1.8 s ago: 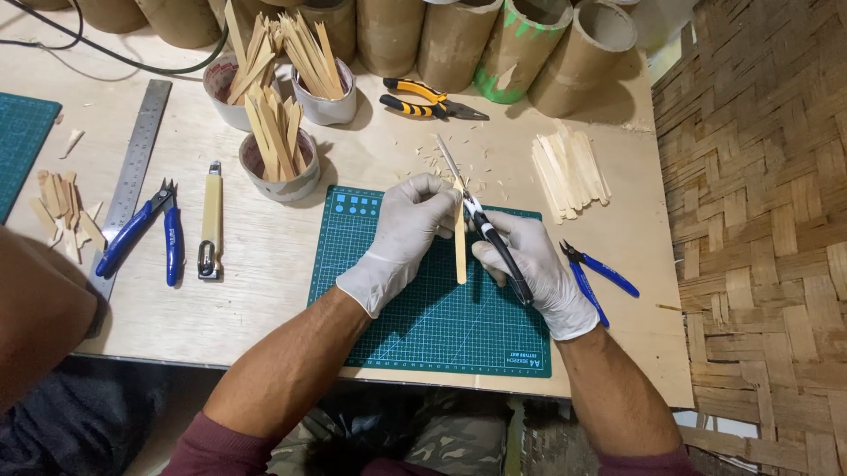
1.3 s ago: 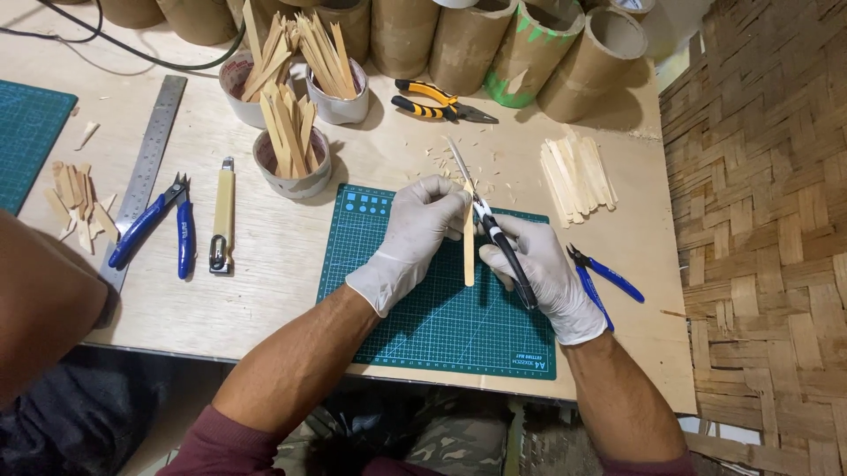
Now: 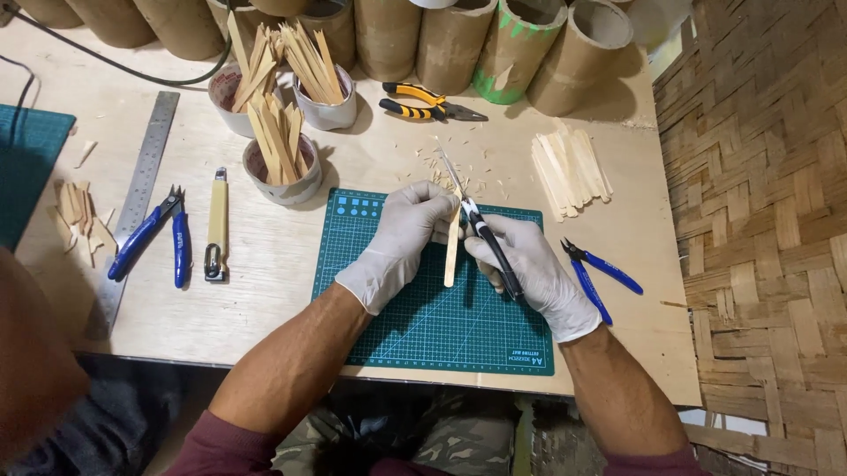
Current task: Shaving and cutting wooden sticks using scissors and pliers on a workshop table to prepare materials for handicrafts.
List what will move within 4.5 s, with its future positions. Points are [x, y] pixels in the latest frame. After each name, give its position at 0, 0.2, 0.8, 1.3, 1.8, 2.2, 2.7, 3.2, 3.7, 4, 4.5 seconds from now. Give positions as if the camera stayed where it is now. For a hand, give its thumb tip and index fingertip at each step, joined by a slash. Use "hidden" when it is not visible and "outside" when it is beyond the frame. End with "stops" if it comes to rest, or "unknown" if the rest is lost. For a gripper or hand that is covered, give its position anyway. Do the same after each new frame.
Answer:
black and white scissors: [479, 226] [478, 227] [486, 206] [495, 187] [506, 181] [511, 181] [492, 260] [449, 293] [455, 285] stops
flat wooden stick: [453, 241] [450, 241] [447, 215] [442, 174] hidden hidden hidden hidden hidden hidden hidden
left hand: [461, 204]/[459, 205] [459, 206]/[458, 204] [447, 179]/[446, 180] [453, 175]/[454, 173] [283, 98]/[283, 95] [276, 137]/[267, 140] [489, 217]/[516, 202] [480, 223]/[481, 215] [487, 215]/[484, 200] [483, 208]/[482, 200] [480, 200]/[479, 192]
right hand: [465, 243]/[458, 243] [464, 245]/[457, 242] [473, 216]/[467, 220] [476, 215]/[490, 184] [483, 212]/[502, 174] [503, 205]/[509, 179] [491, 264]/[484, 246] [460, 275]/[473, 285] [608, 179]/[621, 164] [556, 184]/[578, 170] [590, 174]/[592, 176]

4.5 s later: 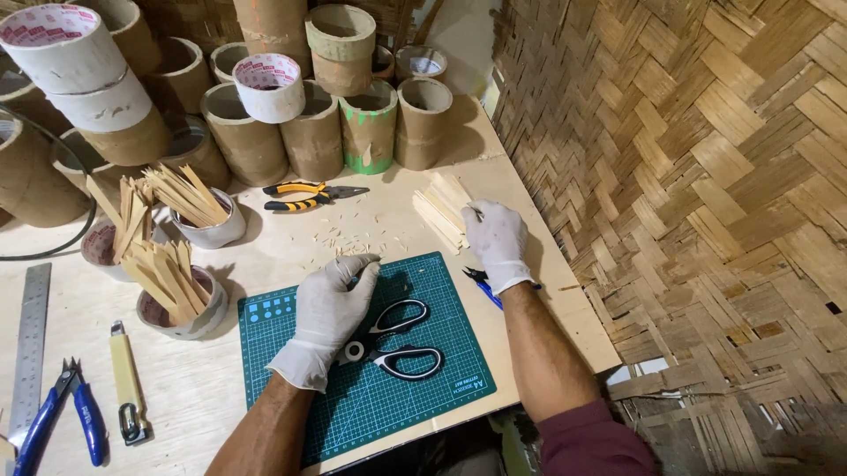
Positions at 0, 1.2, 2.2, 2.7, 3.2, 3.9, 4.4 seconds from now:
flat wooden stick: hidden hidden [435, 193] [361, 260] [357, 260] [345, 280] [267, 234]
left hand: [378, 265]/[376, 258] [377, 264]/[374, 256] [375, 264]/[371, 238] [363, 247]/[351, 232] [342, 242]/[344, 247] [346, 250]/[354, 260] [256, 226]/[263, 234]
right hand: [465, 209]/[469, 209] [456, 223]/[457, 220] [447, 215]/[444, 215] [384, 278]/[377, 271] [376, 273]/[380, 275] [386, 260]/[384, 243] [368, 286]/[370, 273]

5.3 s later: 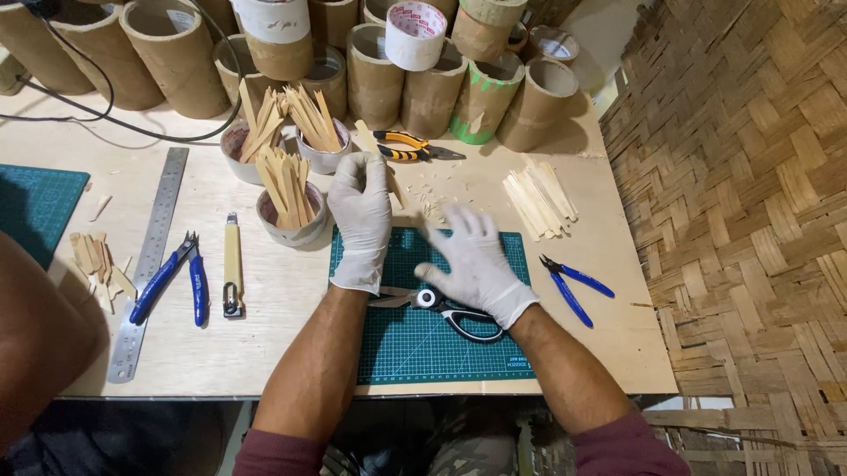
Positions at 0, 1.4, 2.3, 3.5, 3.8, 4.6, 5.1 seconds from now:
black and white scissors: [449, 305] [449, 305] [465, 301] [480, 227] [473, 236] stops
flat wooden stick: [380, 164] [434, 199] [394, 183] [442, 220] [443, 227] [446, 236] [447, 241]
left hand: [378, 153]/[380, 160] [433, 189]/[436, 194] [393, 168]/[396, 161] [443, 191]/[443, 188] [444, 194]/[444, 192] [450, 209]/[448, 209] [451, 213]/[448, 215]
right hand: [409, 266]/[418, 225] [500, 233]/[490, 228] [484, 323]/[493, 306] [466, 251]/[467, 227] [458, 257]/[457, 232] [458, 260]/[456, 233] [458, 255]/[455, 243]

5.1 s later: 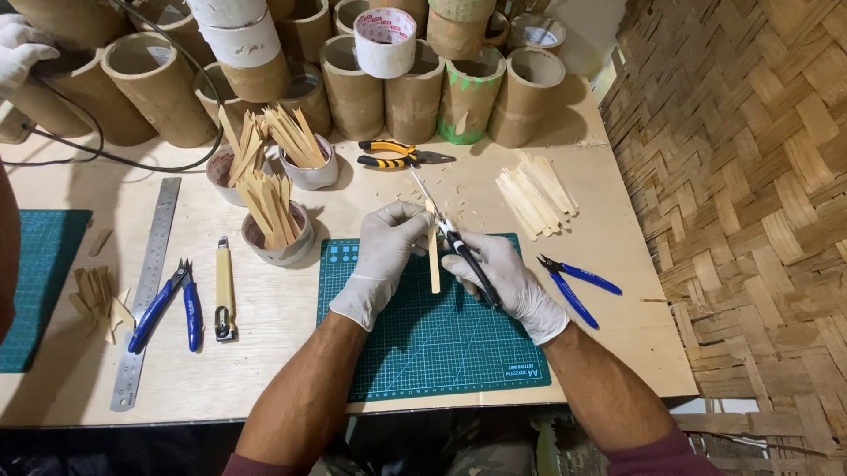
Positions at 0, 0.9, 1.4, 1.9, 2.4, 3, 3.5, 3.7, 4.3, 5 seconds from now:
black and white scissors: [458, 246] [460, 238] [451, 245] [452, 247] [451, 248] [452, 247] [451, 246] [452, 246] [451, 246] [451, 271]
flat wooden stick: [433, 247] [413, 247] [423, 240] [426, 243] [426, 243] [425, 245] [428, 246] [429, 246] [434, 254] hidden
left hand: [434, 219]/[432, 221] [420, 212]/[416, 211] [421, 206]/[419, 205] [426, 209]/[426, 206] [423, 210]/[423, 206] [425, 210]/[426, 207] [427, 210]/[428, 209] [426, 211]/[427, 209] [431, 225]/[433, 224] [306, 163]/[309, 157]
right hand: [440, 262]/[440, 250] [442, 251]/[444, 245] [437, 265]/[437, 248] [437, 268]/[437, 251] [433, 267]/[435, 252] [437, 271]/[436, 250] [439, 270]/[436, 251] [439, 271]/[438, 250] [436, 261]/[437, 251] [457, 289]/[448, 262]

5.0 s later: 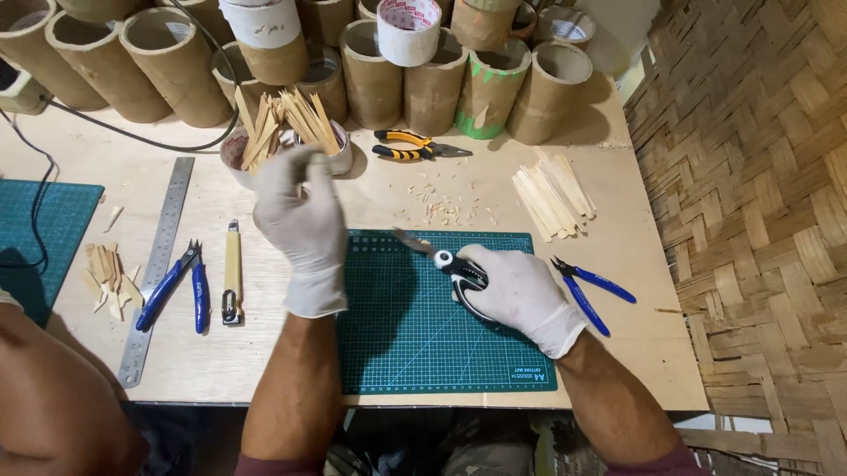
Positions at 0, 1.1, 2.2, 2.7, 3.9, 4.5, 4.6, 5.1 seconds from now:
black and white scissors: [459, 270] [438, 320] stops
flat wooden stick: hidden hidden hidden [499, 200] [414, 210] [400, 205] [400, 206] [406, 215]
left hand: [318, 151]/[322, 146] [433, 208]/[449, 194] [425, 207]/[434, 171] [455, 208]/[454, 179] [410, 179]/[409, 181] [393, 175]/[396, 173] [394, 176]/[397, 174] [401, 188]/[405, 186]
right hand: [465, 288]/[457, 260] [461, 313]/[437, 285] [571, 215]/[575, 214] [506, 230]/[498, 217] [455, 352]/[440, 291] [516, 234]/[525, 216] [524, 206]/[573, 171] [555, 211]/[570, 198]

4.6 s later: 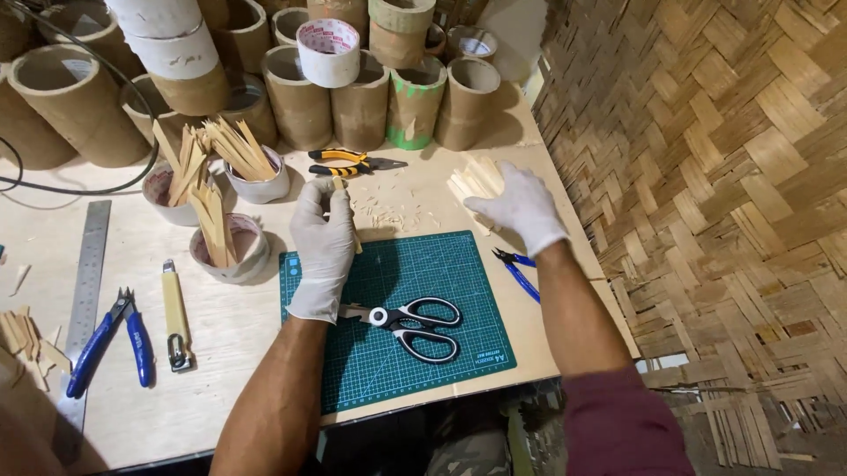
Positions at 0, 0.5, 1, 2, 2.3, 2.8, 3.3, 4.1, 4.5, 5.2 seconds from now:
flat wooden stick: [349, 218] [356, 226] [392, 230] hidden hidden hidden hidden hidden hidden hidden
bundle of pale wooden sticks: [482, 190] [497, 189] [490, 190] [438, 247] [431, 245] [427, 249] [407, 228] [431, 263] [425, 258] [425, 249]
flat wooden stick: hidden hidden hidden [498, 188] [498, 188] [489, 190] [483, 182] [470, 268] [466, 280] [451, 240]
left hand: [339, 190]/[342, 187] [347, 200]/[351, 198] [427, 242]/[425, 211] [463, 274]/[448, 235] [459, 266]/[438, 240] [452, 278]/[448, 242] [431, 240]/[420, 221] [452, 271]/[441, 253] [440, 266]/[435, 250] [435, 261]/[435, 235]
right hand: [463, 203]/[500, 168] [490, 205]/[501, 192] [463, 199]/[470, 194] [432, 279]/[426, 237] [421, 298]/[423, 229] [492, 205]/[493, 203] [481, 199]/[480, 195] [448, 258]/[441, 252] [454, 285]/[455, 271] [451, 252]/[440, 248]

